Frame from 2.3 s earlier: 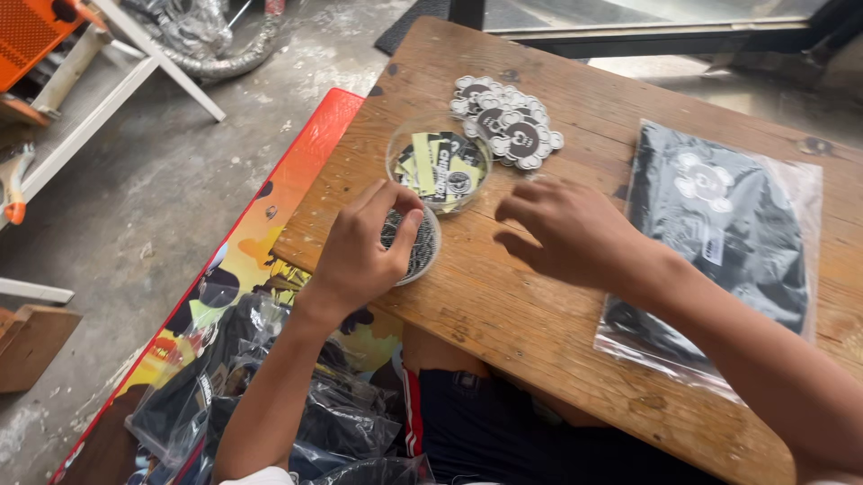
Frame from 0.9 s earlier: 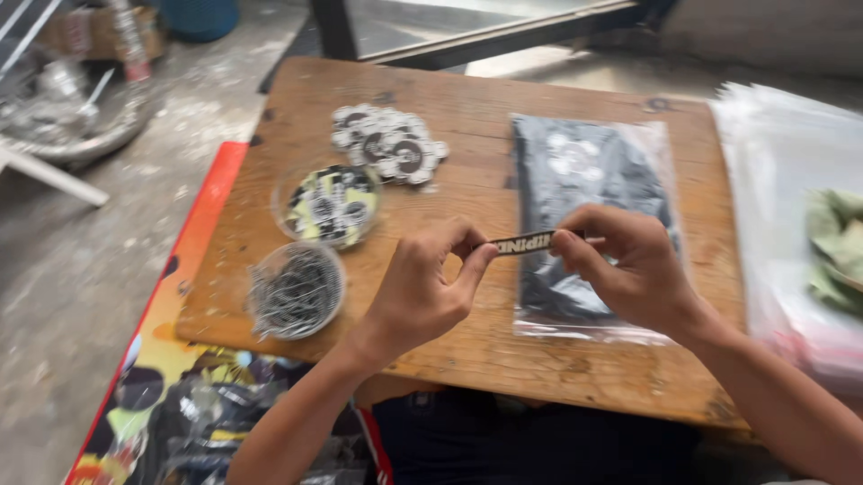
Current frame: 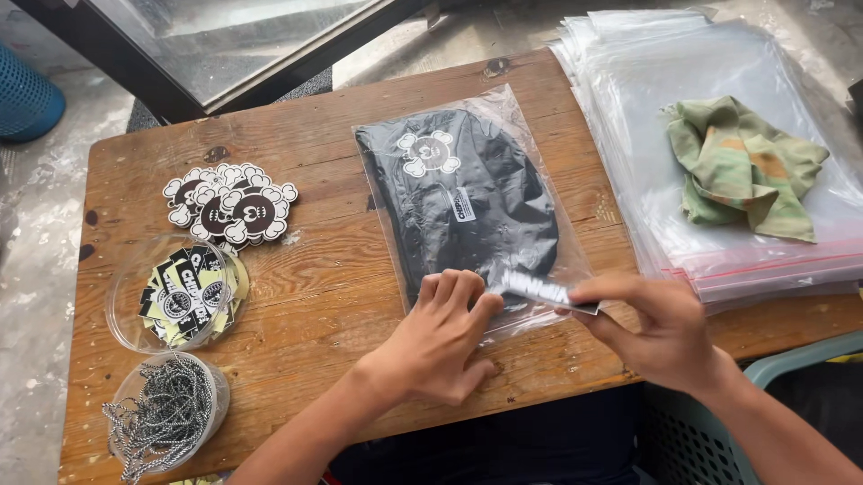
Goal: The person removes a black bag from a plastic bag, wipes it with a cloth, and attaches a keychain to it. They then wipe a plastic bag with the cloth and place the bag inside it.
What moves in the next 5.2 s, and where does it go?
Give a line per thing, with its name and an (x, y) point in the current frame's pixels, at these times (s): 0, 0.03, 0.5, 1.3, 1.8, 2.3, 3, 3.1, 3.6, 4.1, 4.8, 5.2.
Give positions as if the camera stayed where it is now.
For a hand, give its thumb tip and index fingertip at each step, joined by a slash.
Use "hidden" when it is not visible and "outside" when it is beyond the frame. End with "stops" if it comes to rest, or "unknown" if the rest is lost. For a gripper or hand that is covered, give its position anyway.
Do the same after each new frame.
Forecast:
black rectangular logo sticker: (546, 292) (541, 301) (498, 268) (442, 224) stops
left hand: (490, 368)/(491, 310) (485, 355)/(486, 312) (464, 302)/(459, 311) (468, 332)/(471, 309) (473, 323)/(466, 306) (469, 336)/(468, 321) (465, 340)/(466, 329) stops
right hand: (580, 317)/(578, 294) (578, 320)/(576, 300) (491, 372)/(476, 309) (614, 310)/(597, 293) (605, 291)/(610, 299) (595, 296)/(598, 298) (582, 300)/(588, 305) (576, 300)/(584, 304) (574, 301)/(579, 309) (567, 305)/(566, 309) (554, 307)/(563, 307) (550, 311)/(552, 309)

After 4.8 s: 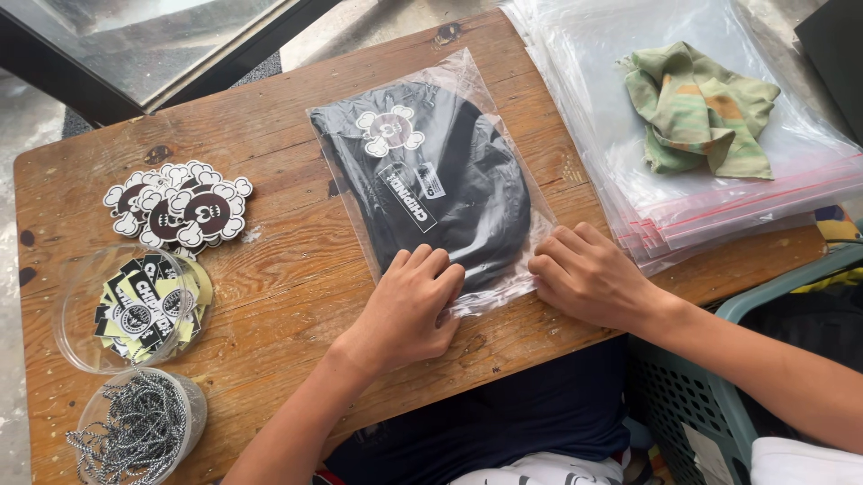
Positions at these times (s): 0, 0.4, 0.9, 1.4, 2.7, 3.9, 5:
right hand: (529, 269)/(538, 269) (525, 274)/(528, 272) (511, 280)/(517, 279) (512, 277)/(508, 277) (502, 290)/(495, 288) (485, 293)/(484, 288) (474, 301)/(476, 296)

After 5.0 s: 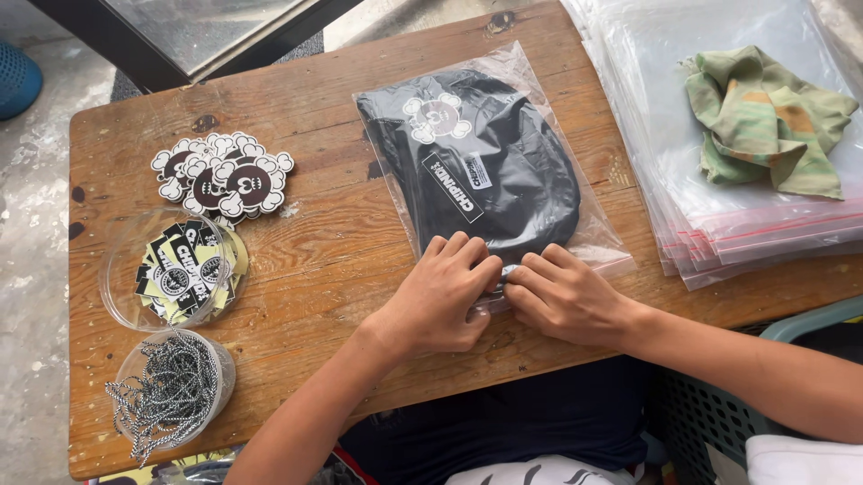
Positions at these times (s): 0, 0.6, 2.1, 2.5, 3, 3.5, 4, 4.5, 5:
clear zip bag containing a black pouch: (481, 179) (481, 178) (480, 177) (480, 179) (476, 180) (474, 206) (521, 242) (479, 286) (453, 303)
black rectangular logo sticker: (453, 187) (453, 187) (453, 187) (453, 187) (446, 196) (432, 191) (507, 202) hidden hidden
left hand: (479, 314)/(484, 292) (477, 312)/(481, 290) (453, 335)/(476, 288) (451, 335)/(476, 287) (452, 344)/(468, 297) (477, 284)/(480, 235) (516, 301)/(540, 243) (457, 267)/(461, 241) (490, 292)/(498, 218)
right hand: (510, 298)/(512, 293) (492, 305)/(500, 296) (464, 313)/(477, 300) (460, 310)/(468, 299) (473, 316)/(479, 300) (463, 112)/(457, 71) (599, 162)/(608, 168) (511, 270)/(500, 227) (473, 351)/(485, 247)

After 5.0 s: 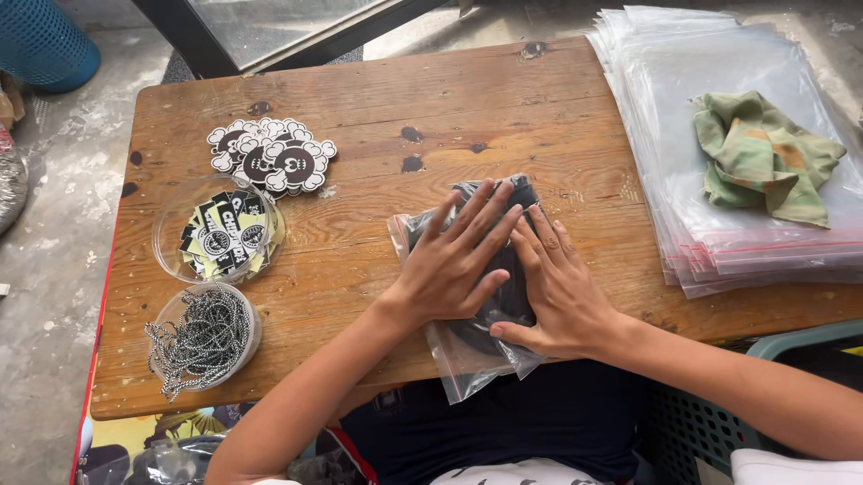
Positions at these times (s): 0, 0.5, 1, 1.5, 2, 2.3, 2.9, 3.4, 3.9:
clear zip bag containing a black pouch: (475, 283) (478, 281) (476, 281) (475, 282) (479, 284) (491, 286) stops
left hand: (511, 274)/(524, 207) (493, 267)/(501, 209) (492, 269)/(502, 209) (492, 269)/(502, 210) (492, 272)/(502, 211) (501, 295)/(497, 275) (494, 325)/(496, 276) (492, 326)/(494, 277) (495, 327)/(501, 272)
right hand: (487, 332)/(508, 236) (484, 331)/(502, 233) (487, 330)/(501, 249) (491, 330)/(500, 256) (500, 325)/(501, 253) (465, 206)/(464, 190) (395, 218)/(407, 217) (400, 226)/(418, 221) (406, 236)/(418, 232)

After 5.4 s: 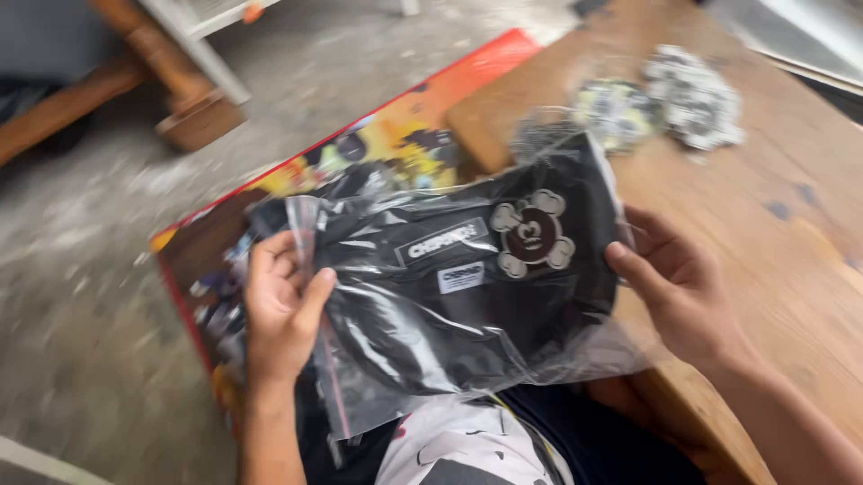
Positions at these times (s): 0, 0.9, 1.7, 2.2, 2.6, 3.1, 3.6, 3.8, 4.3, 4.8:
black waist bag with mesh pocket: hidden outside outside outside outside (859, 344) (816, 321) (813, 322) (815, 324) (822, 321)
green camouflage cloth: outside outside outside outside outside outside outside outside (822, 253) (694, 382)
left hand: (328, 271)/(298, 237) (751, 478)/(785, 481) outside outside outside (833, 291)/outside (759, 295)/(792, 240) (777, 282)/(791, 260) (761, 270)/(790, 246) (757, 268)/(785, 247)
right hand: (614, 250)/(604, 206) outside outside outside outside outside outside outside (850, 263)/outside (708, 386)/(694, 359)

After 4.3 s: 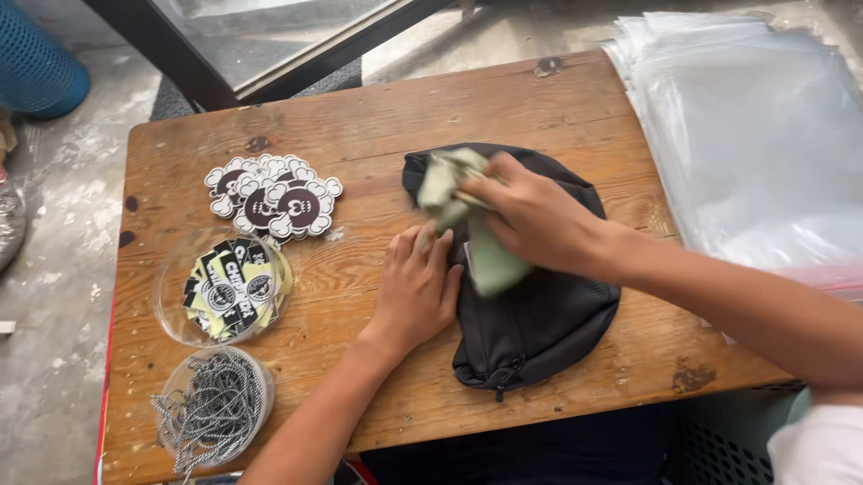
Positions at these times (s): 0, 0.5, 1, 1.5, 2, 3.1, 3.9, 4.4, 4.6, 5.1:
green camouflage cloth: (469, 216) (527, 389) (512, 260) (489, 185) (556, 214) (523, 220) (516, 195) (603, 218) (534, 196) (543, 176)
left hand: (458, 270)/(450, 235) (456, 268)/(450, 235) (483, 290)/(479, 247) (469, 294)/(505, 251) (466, 297)/(506, 251) (466, 301)/(503, 256) (466, 301)/(506, 254) (467, 306)/(514, 263) stops
right hand: (486, 213)/(457, 185) (534, 397)/(507, 383) (515, 278)/(492, 252) (484, 184)/(474, 165) (573, 227)/(573, 204) (547, 262)/(534, 224) (485, 178)/(500, 185) (567, 201)/(596, 221) (502, 159)/(523, 185) (561, 186)/(553, 158)

